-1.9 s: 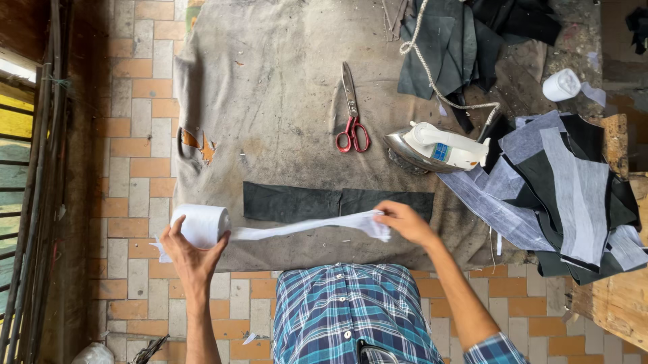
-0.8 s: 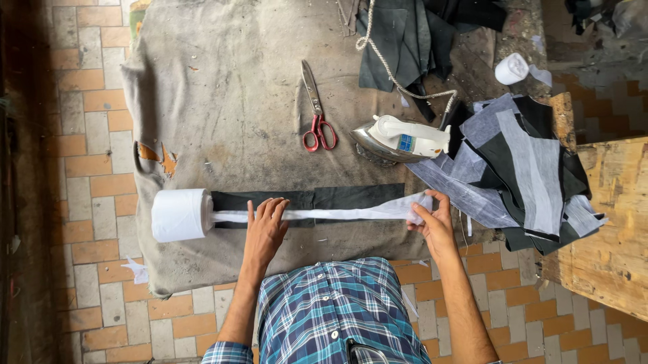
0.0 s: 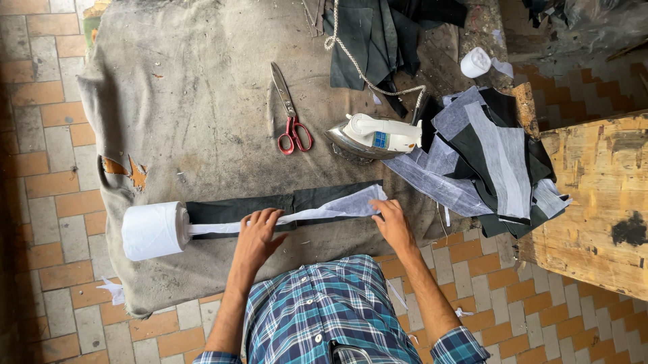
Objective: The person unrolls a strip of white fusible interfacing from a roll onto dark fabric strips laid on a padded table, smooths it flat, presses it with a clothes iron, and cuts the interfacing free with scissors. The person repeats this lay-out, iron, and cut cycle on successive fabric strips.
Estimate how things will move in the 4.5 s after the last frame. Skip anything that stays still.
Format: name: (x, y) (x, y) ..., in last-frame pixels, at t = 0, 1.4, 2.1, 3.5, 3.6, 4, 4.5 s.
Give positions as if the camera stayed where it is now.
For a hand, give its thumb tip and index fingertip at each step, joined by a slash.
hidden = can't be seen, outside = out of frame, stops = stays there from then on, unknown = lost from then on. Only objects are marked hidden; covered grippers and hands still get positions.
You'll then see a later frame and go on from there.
left hand: (286, 236)/(281, 209) (294, 205)/(280, 203) (300, 236)/(298, 218) (288, 197)/(276, 198) (286, 197)/(274, 198) (287, 200)/(274, 199) (279, 209)/(287, 198)
right hand: (372, 216)/(371, 201) (371, 195)/(386, 180) (390, 197)/(389, 194) (375, 203)/(373, 188) stops

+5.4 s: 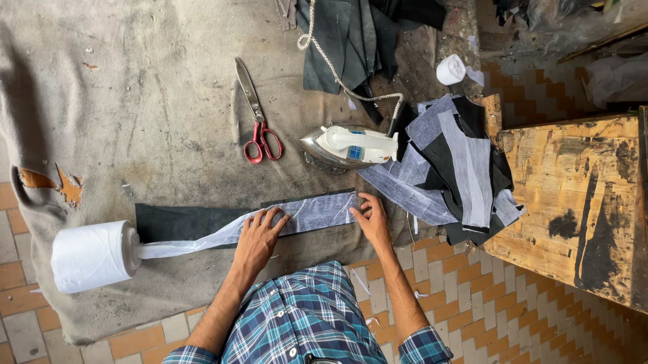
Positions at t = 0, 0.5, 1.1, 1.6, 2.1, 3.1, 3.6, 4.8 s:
white clothes iron: (350, 148) (350, 148) (350, 148) (350, 148) (350, 148) (342, 152) (342, 211) (356, 216)
left hand: (273, 232)/(288, 214) (271, 232)/(278, 212) (255, 229)/(258, 217) (251, 228)/(251, 215) (258, 234)/(268, 210) (277, 224)/(286, 203) (277, 228)/(278, 207) (266, 246)/(262, 219)
right hand: (350, 210)/(358, 194) (350, 208)/(359, 202) (349, 207)/(355, 205) (346, 205)/(357, 200) (347, 209)/(353, 207) (336, 162)/(355, 147) (342, 220)/(349, 204) (341, 232)/(357, 221)

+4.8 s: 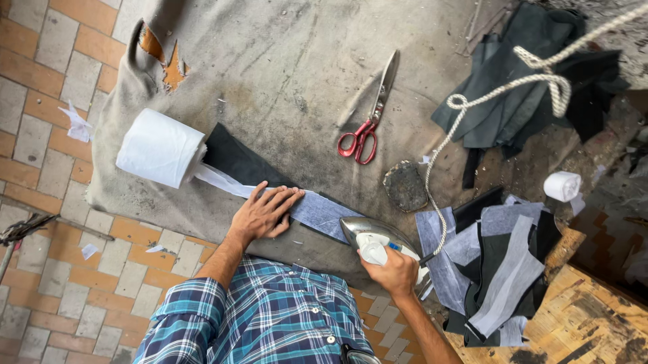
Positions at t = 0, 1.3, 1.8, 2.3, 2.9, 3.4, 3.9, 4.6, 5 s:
roll of white interfacing: (160, 148) (160, 148) (160, 148) (160, 148) (160, 148) (160, 148) (163, 130) (161, 140) (160, 137)
white clothes iron: (383, 249) (347, 215) (349, 228) (345, 221) (382, 217) (415, 185) (415, 192) stops
dark fabric strip: (329, 217) (329, 217) (329, 217) (329, 217) (329, 217) (329, 217) (346, 208) (364, 234) (379, 238)
dark fabric strip: (243, 168) (243, 168) (243, 168) (243, 168) (243, 168) (243, 168) (243, 168) (243, 168) (275, 186)
left hand: (287, 217)/(300, 192) (292, 208)/(298, 187) (289, 220)/(296, 198) (284, 209)/(290, 189) (281, 188)/(286, 170) (281, 179)/(284, 159) (282, 193)/(283, 181) (285, 198)/(284, 186) (288, 199)/(297, 181)
right hand: (360, 252)/(379, 252) (334, 232)/(354, 231) (328, 242)/(344, 238) (325, 232)/(347, 232) (379, 222)/(389, 215) (415, 187)/(440, 182) (362, 223)/(387, 219) (391, 253)/(404, 241) (413, 255)/(421, 248)

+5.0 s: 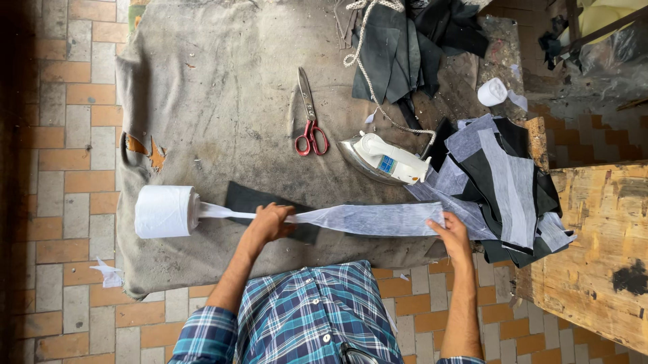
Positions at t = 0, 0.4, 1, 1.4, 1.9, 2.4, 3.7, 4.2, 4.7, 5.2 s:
dark fabric strip: (388, 219) (398, 226) (392, 222) (408, 249) (411, 238) (434, 222) (421, 216) (454, 235) (418, 216) (394, 215)
dark fabric strip: (271, 210) (294, 204) stops
left hand: (295, 228)/(295, 210) (305, 237)/(315, 207) (255, 231)/(258, 204) (231, 214)/(231, 199) (219, 210)/(218, 199) (219, 209)/(219, 199) (264, 239)/(250, 205) (249, 221)/(248, 201) (212, 219)/(229, 201) (243, 220)/(235, 193)
right hand: (427, 220)/(432, 212) (437, 228)/(438, 219) (440, 226)/(438, 216) (463, 257)/(450, 251) (478, 253)/(467, 230) (485, 235)/(487, 222) (485, 240)/(472, 221) (490, 222)/(492, 201) (453, 215)/(468, 197) (432, 213)/(433, 209)

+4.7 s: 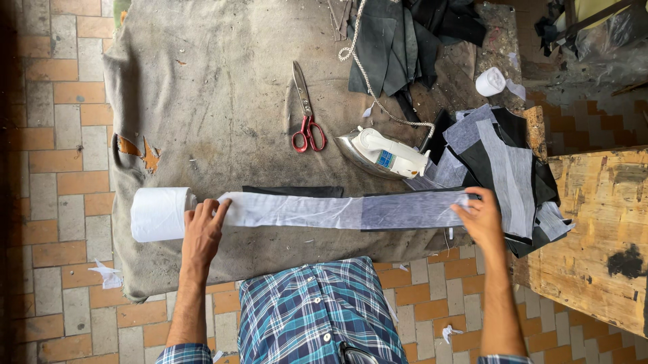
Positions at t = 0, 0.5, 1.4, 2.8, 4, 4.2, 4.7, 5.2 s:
dark fabric strip: (417, 209) (394, 209) (389, 202) stops
left hand: (210, 219)/(226, 200) (242, 219)/(232, 192) (222, 209)/(220, 200) (224, 202)/(233, 187) (218, 226)/(242, 196) (240, 222)/(243, 198) (257, 221)/(250, 204) (262, 219)/(255, 201)
right hand: (452, 207)/(467, 189) (432, 205)/(432, 201) (423, 201)/(425, 195) (340, 214)/(341, 199) (336, 218)/(348, 185) (340, 220)/(353, 188) (352, 216)/(362, 197) (370, 159)/(385, 144)

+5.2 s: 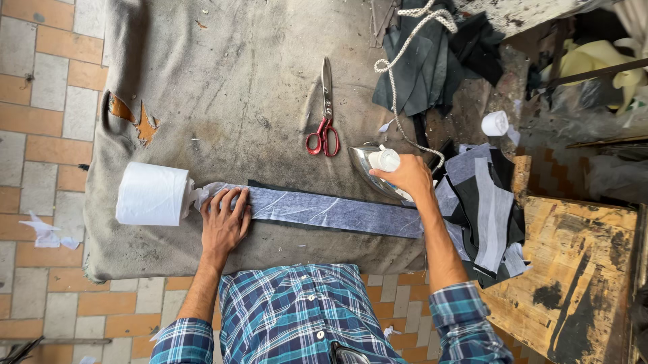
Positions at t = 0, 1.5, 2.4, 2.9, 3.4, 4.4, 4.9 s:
white clothes iron: (390, 171) (330, 213) (334, 212) (348, 213) (332, 223) (327, 229) (327, 230)
left hand: (249, 210)/(245, 189) (246, 211)/(241, 187) (249, 232)/(240, 204) (241, 214)/(230, 187) (247, 204)/(239, 179) (247, 196)/(242, 188) (248, 194)/(242, 186)
right hand: (372, 172)/(388, 159) (324, 230)/(335, 218) (329, 240)/(341, 234) (357, 227)/(358, 217) (335, 231)/(348, 220) (323, 250)/(328, 240) (323, 253)/(324, 243)

